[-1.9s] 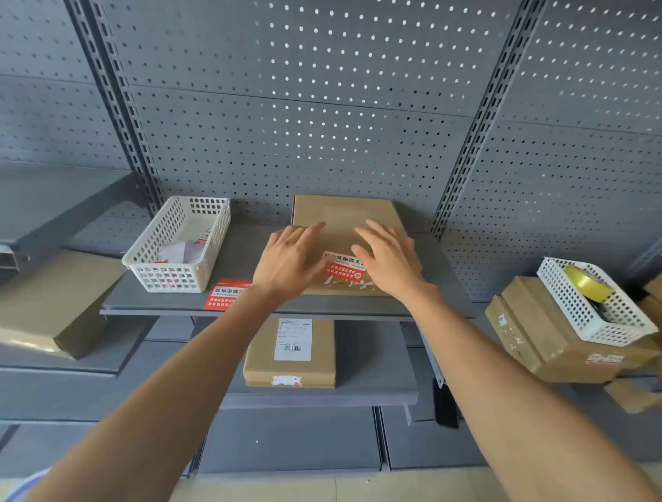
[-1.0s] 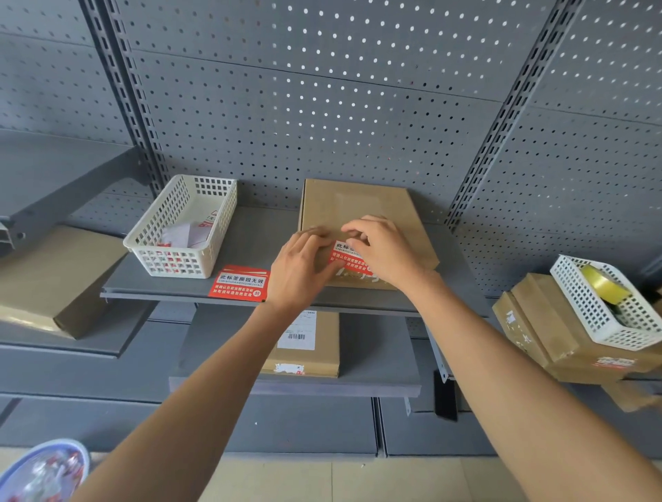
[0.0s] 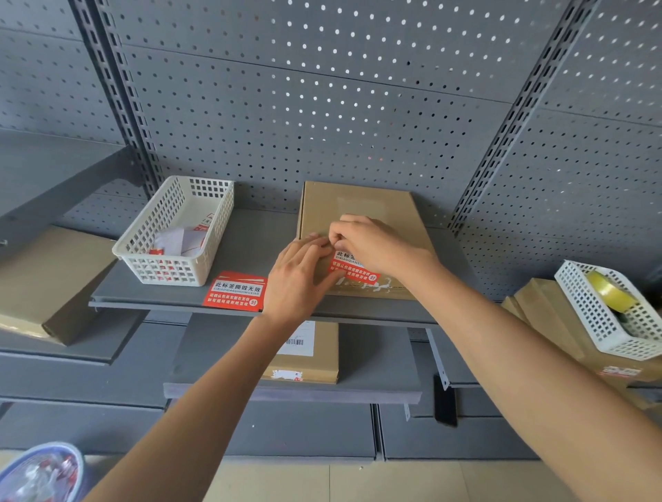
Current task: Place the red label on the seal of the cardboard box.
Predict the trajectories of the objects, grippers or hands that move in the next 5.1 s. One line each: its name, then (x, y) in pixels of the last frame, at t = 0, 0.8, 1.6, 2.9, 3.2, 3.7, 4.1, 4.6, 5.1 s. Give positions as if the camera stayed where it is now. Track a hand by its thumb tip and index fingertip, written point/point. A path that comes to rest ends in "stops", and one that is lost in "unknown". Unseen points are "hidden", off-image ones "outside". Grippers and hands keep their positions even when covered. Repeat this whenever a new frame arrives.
left hand: (342, 272)/(327, 250) (342, 272)/(329, 251) (340, 257)/(329, 252) (338, 246)/(337, 247) (349, 244)/(344, 247) stops
right hand: (339, 240)/(342, 248) (352, 241)/(341, 247) (337, 244)/(337, 247) (350, 250)/(351, 252) (350, 247)/(352, 252) (359, 257)/(366, 258) (359, 255)/(365, 257) (369, 255)/(378, 260) (372, 256)/(378, 255)

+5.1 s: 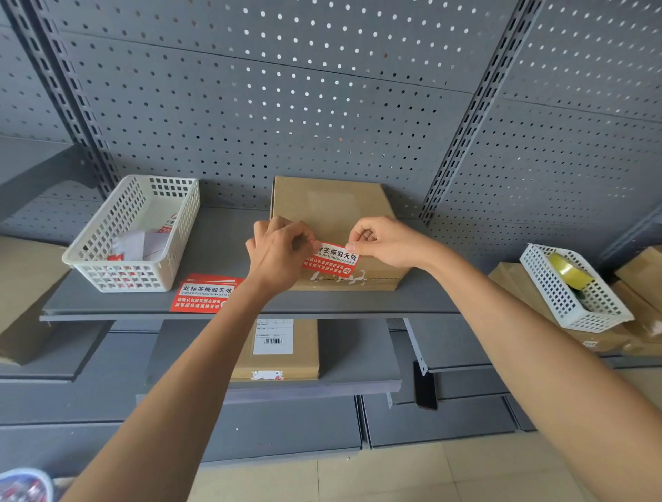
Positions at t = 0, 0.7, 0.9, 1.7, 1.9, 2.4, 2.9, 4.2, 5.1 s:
left hand: (318, 238)/(314, 243) (316, 238)/(313, 242) (316, 238)/(313, 243) (315, 237)/(312, 245) (305, 239)/(306, 250) (315, 247)/(307, 254) (311, 245)/(305, 253) (305, 257)/(301, 254) (307, 263)/(300, 260)
right hand: (344, 249)/(351, 248) (348, 252)/(358, 255) (349, 252)/(357, 256) (312, 245)/(317, 246) (310, 240)/(315, 245) (312, 241)/(316, 245) (314, 243)/(317, 247) (314, 249)/(314, 252) (313, 249)/(313, 250)

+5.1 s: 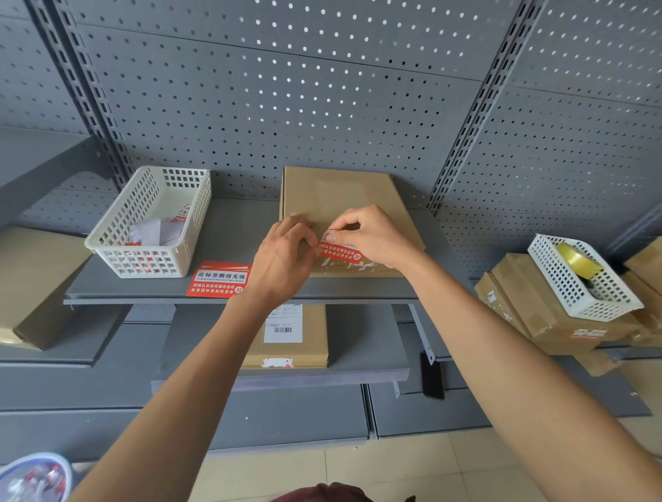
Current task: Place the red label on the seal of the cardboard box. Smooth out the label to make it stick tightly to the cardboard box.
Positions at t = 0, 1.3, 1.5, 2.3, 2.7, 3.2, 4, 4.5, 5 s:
left hand: (319, 249)/(312, 247) (330, 244)/(322, 247) (328, 245)/(321, 246) (333, 248)/(325, 246) (329, 248)/(321, 246) (320, 251)/(318, 254) (316, 245)/(314, 251) stops
right hand: (324, 235)/(325, 237) (327, 242)/(328, 239) (334, 247)/(329, 236) (349, 244)/(349, 242) (347, 242)/(347, 242) (347, 241)/(347, 241) (369, 234)/(370, 221) (330, 275)/(322, 280) (335, 263)/(331, 262)

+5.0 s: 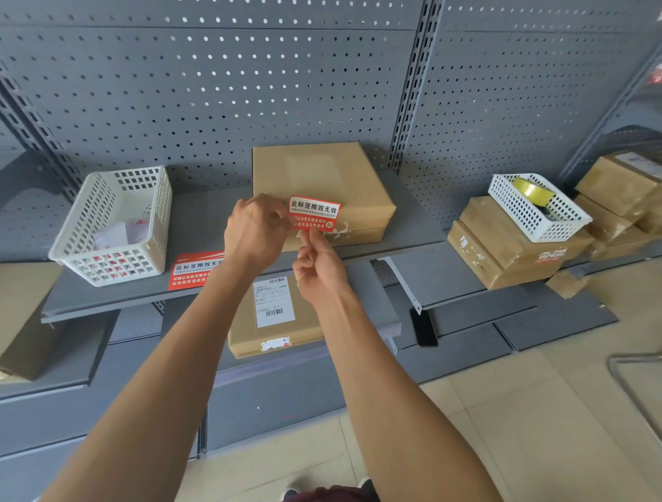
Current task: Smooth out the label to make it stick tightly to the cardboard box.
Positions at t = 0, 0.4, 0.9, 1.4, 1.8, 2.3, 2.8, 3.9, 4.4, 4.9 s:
left hand: (285, 216)/(288, 220) (296, 219)/(290, 228) (291, 218)/(288, 226) (291, 218)/(288, 227) (294, 218)/(288, 226) (294, 218)/(289, 227) (294, 218)/(289, 227) (295, 220)/(290, 227) (292, 222)/(290, 229) (303, 230)/(294, 235)
right hand: (308, 230)/(305, 230) (308, 231)/(305, 231) (326, 231)/(321, 233) (315, 228)/(313, 234) (315, 228)/(310, 231) (316, 229)/(310, 232) (322, 218)/(312, 223) (327, 221)/(324, 223) (328, 220)/(325, 219) (341, 226)/(339, 225)

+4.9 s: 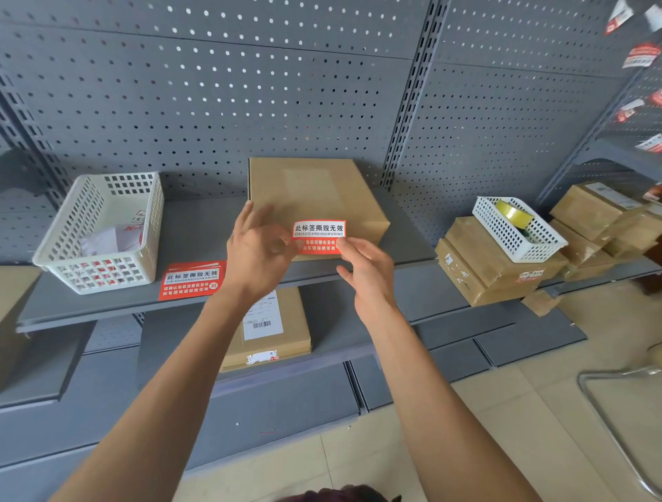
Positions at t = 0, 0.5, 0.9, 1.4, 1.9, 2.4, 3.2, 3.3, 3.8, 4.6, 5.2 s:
red and white label: (319, 237) (328, 241) (334, 239) (335, 243) (331, 239) (333, 198) (326, 165) stops
flat brown cardboard box: (313, 206) (313, 206) (313, 206) (313, 206) (314, 202) (318, 187) (316, 172) stops
left hand: (301, 243)/(292, 248) (305, 240)/(302, 246) (313, 242)/(310, 243) (318, 244)/(313, 245) (316, 239)/(308, 241) (314, 198)/(312, 203) (305, 162)/(307, 173) (304, 162)/(306, 173) (307, 160)/(307, 172) (309, 157)/(308, 172) (309, 161)/(301, 172)
right hand: (339, 241)/(337, 240) (352, 239)/(348, 242) (355, 240)/(354, 240) (353, 239)/(354, 239) (346, 239)/(347, 239) (349, 199)/(351, 200) (343, 168)/(345, 174) (342, 169)/(345, 175) (342, 167)/(344, 173) (344, 166)/(349, 173) (348, 166)/(356, 164)

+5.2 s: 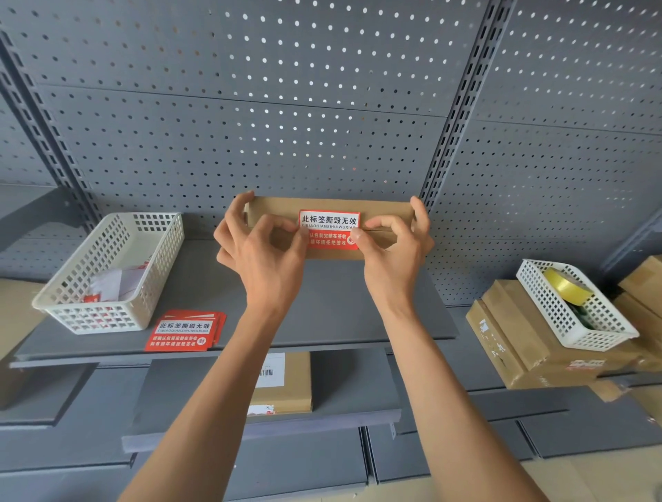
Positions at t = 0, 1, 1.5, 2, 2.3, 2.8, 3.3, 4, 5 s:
left hand: (308, 226)/(298, 237) (320, 205)/(290, 215) (312, 204)/(294, 213) (309, 204)/(295, 212) (304, 203)/(296, 213) (303, 204)/(295, 214) (304, 210)/(292, 214) (311, 219)/(291, 212) (317, 228)/(292, 208)
right hand: (354, 232)/(363, 231) (326, 203)/(383, 196) (334, 202)/(383, 196) (339, 204)/(383, 196) (348, 204)/(383, 196) (370, 204)/(385, 196) (360, 206)/(383, 196) (354, 211)/(382, 196) (347, 218)/(385, 192)

